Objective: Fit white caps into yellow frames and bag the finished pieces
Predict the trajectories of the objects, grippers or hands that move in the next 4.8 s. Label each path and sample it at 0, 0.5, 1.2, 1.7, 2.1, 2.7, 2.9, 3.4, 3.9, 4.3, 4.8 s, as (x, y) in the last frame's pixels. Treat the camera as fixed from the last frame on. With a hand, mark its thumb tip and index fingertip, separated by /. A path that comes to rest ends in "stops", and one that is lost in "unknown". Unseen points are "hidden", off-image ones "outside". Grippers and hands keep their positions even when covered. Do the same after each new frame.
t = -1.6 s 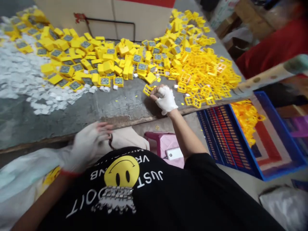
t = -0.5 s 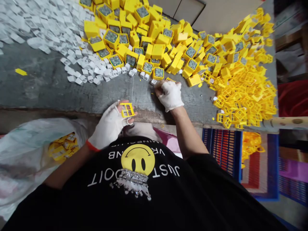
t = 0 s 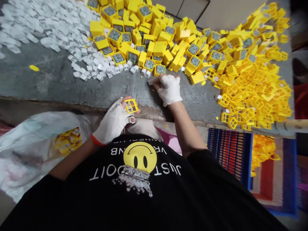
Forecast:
yellow four-hole frame: (131, 106) (118, 111) (102, 91) (115, 106) (122, 111) (132, 118) (132, 117) (136, 116) (139, 121) (131, 117) (133, 120)
bunch of white caps: (96, 68) (96, 68) (110, 83) (143, 84) stops
small white cap: hidden hidden hidden hidden (149, 95) (129, 121) (130, 119) (134, 119) (136, 124) (128, 119) (132, 123)
small white cap: hidden hidden hidden hidden hidden (160, 101) (160, 100) (152, 111) (142, 125) (133, 122) (134, 126)
small white cap: hidden hidden hidden hidden hidden hidden hidden hidden (144, 99) (143, 98) (130, 118)
left hand: (127, 99)/(129, 98) (114, 103)/(117, 102) (95, 82)/(95, 79) (112, 98)/(117, 98) unknown
right hand: (153, 84)/(152, 84) (130, 84)/(128, 68) (108, 85)/(103, 75) (167, 95)/(164, 94) (151, 96)/(148, 96) (148, 114)/(143, 111) (161, 101)/(164, 98) (154, 112)/(149, 112) (148, 129)/(137, 127) (147, 98)/(146, 96) (130, 116)/(136, 118)

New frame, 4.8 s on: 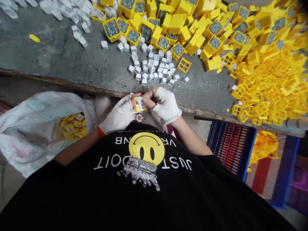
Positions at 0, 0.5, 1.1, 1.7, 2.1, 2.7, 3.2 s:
yellow four-hole frame: (140, 105) (142, 111) (136, 105) (137, 103) (140, 103) (147, 99) (138, 102)
yellow housing with grey inserts: (178, 50) (178, 50) (178, 50) (172, 47) (191, 83) (191, 75) (146, 102)
small white cap: (139, 108) (138, 113) (135, 109) (134, 106) (136, 106) (144, 102) hidden
small white cap: (141, 110) (142, 115) (140, 106) (141, 106) (143, 106) (151, 103) hidden
small white cap: (139, 101) (140, 107) (134, 103) (135, 99) (139, 100) (147, 96) hidden
small white cap: (144, 81) (144, 81) (139, 101) (140, 99) (143, 101) (151, 97) hidden
left hand: (137, 99)/(138, 96) (138, 102)/(141, 104) (137, 101)/(135, 97) (136, 98)/(134, 96) (139, 97)/(138, 96) (146, 91)/(147, 88) (137, 94)/(141, 87)
right hand: (138, 99)/(143, 103) (143, 93)/(142, 92) (136, 102)/(140, 100) (165, 50)/(172, 44) (189, 81)/(196, 88) (179, 86)/(184, 68) (147, 115)/(140, 90)

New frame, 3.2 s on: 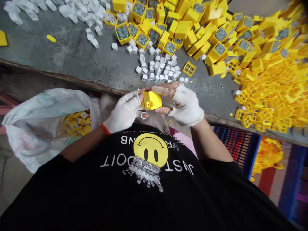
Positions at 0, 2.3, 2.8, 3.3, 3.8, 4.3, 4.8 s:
yellow four-hole frame: (189, 69) (190, 65) (161, 101) (166, 95) (167, 101) (162, 96) (160, 99)
small white cap: hidden hidden (183, 77) (186, 86) (164, 100) (158, 96) (158, 99)
small white cap: hidden hidden hidden hidden (181, 82) (176, 84) (160, 102)
left hand: (144, 93)/(147, 87) (72, 108)/(71, 94) (156, 98)/(157, 96) (161, 89)/(160, 92) (162, 99)/(161, 97) (157, 91)/(155, 92) (155, 95)/(155, 93)
right hand: (153, 113)/(147, 89) (180, 71)/(187, 61) (176, 88)/(179, 76) (181, 89)/(178, 81) (164, 106)/(160, 103) (179, 80)/(175, 82) (164, 106)/(157, 100)

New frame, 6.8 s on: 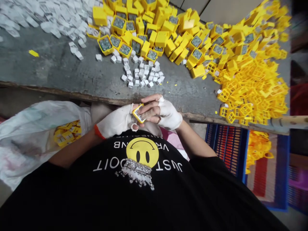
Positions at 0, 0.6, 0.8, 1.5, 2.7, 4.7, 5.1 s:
yellow four-hole frame: (139, 114) (129, 106) (128, 106) (140, 105) (131, 106) hidden hidden
yellow four-hole frame: hidden hidden hidden hidden hidden (221, 90) (158, 105)
yellow housing with grey inserts: (152, 55) (149, 54) (148, 54) (173, 91) (136, 106) hidden hidden
small white cap: (133, 102) (127, 101) (126, 102) (138, 101) hidden hidden hidden
small white cap: (132, 107) (125, 106) (124, 106) (138, 107) hidden hidden hidden
small white cap: (138, 103) (132, 103) (131, 104) (145, 104) hidden hidden hidden
small white cap: (141, 116) (130, 109) (129, 110) (142, 110) hidden hidden hidden
left hand: (136, 104)/(143, 108) (125, 99)/(130, 102) (124, 100)/(128, 103) (138, 95)/(143, 100) (137, 107)/(135, 96) unknown
right hand: (145, 125)/(139, 121) (141, 56)/(146, 52) (140, 57)/(146, 50) (177, 97)/(170, 85) (134, 116)/(129, 101) (218, 89)/(215, 93) (171, 99)/(169, 100)

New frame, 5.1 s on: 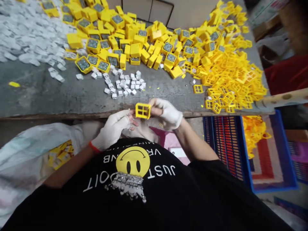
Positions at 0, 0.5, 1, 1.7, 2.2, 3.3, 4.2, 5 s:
yellow four-hole frame: (142, 111) (116, 115) (129, 114) (124, 112) (123, 112) (120, 114) (124, 113) (125, 115)
small white cap: (143, 86) (143, 87) (133, 111) (127, 109) (126, 110) (123, 111) (124, 109) (126, 112)
small white cap: hidden hidden hidden (145, 90) (146, 98) (127, 116) (129, 114) (131, 116)
small white cap: hidden hidden hidden hidden hidden (137, 98) (124, 117) (124, 118)
small white cap: hidden hidden hidden hidden hidden hidden (141, 87) (132, 105)
left hand: (135, 115)/(136, 114) (117, 116)/(109, 113) (128, 113)/(125, 110) (118, 106)/(123, 106) (117, 106)/(123, 108) (115, 107)/(119, 109) (119, 111)/(120, 108) (119, 110)/(120, 110)
right hand: (152, 104)/(153, 105) (146, 89)/(146, 84) (133, 113)/(130, 113) (147, 93)/(145, 93) (151, 98)/(145, 94) (134, 99)/(133, 97) (141, 97)/(138, 95) (129, 112)/(135, 105)

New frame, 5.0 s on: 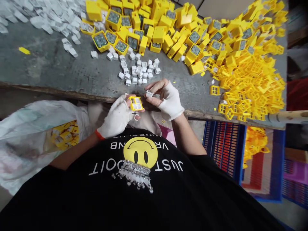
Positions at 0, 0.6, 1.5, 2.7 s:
yellow four-hole frame: (136, 103) (127, 103) (120, 107) (129, 105)
yellow housing with grey inserts: (121, 46) (121, 46) (114, 41) (137, 104)
small white cap: (138, 101) (131, 102) (122, 104) hidden
small white cap: (139, 106) (134, 107) (127, 109) hidden
small white cap: (135, 107) (126, 106) (118, 110) hidden
small white cap: (149, 94) (123, 100) (115, 104) hidden
left hand: (132, 97)/(132, 97) (121, 96)/(124, 97) (115, 102)/(116, 101) (128, 101)/(129, 98)
right hand: (145, 100)/(150, 94) (124, 93)/(123, 92) (114, 54)/(119, 48) (132, 117)/(129, 95)

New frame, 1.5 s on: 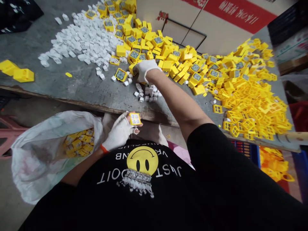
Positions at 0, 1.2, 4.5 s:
yellow four-hole frame: (135, 119) (143, 118) hidden
yellow housing with grey inserts: (133, 69) (151, 118) hidden
left hand: (133, 114)/(131, 114) (142, 114)/(144, 112) unknown
right hand: (132, 78)/(136, 74) (147, 128)/(144, 109) unknown

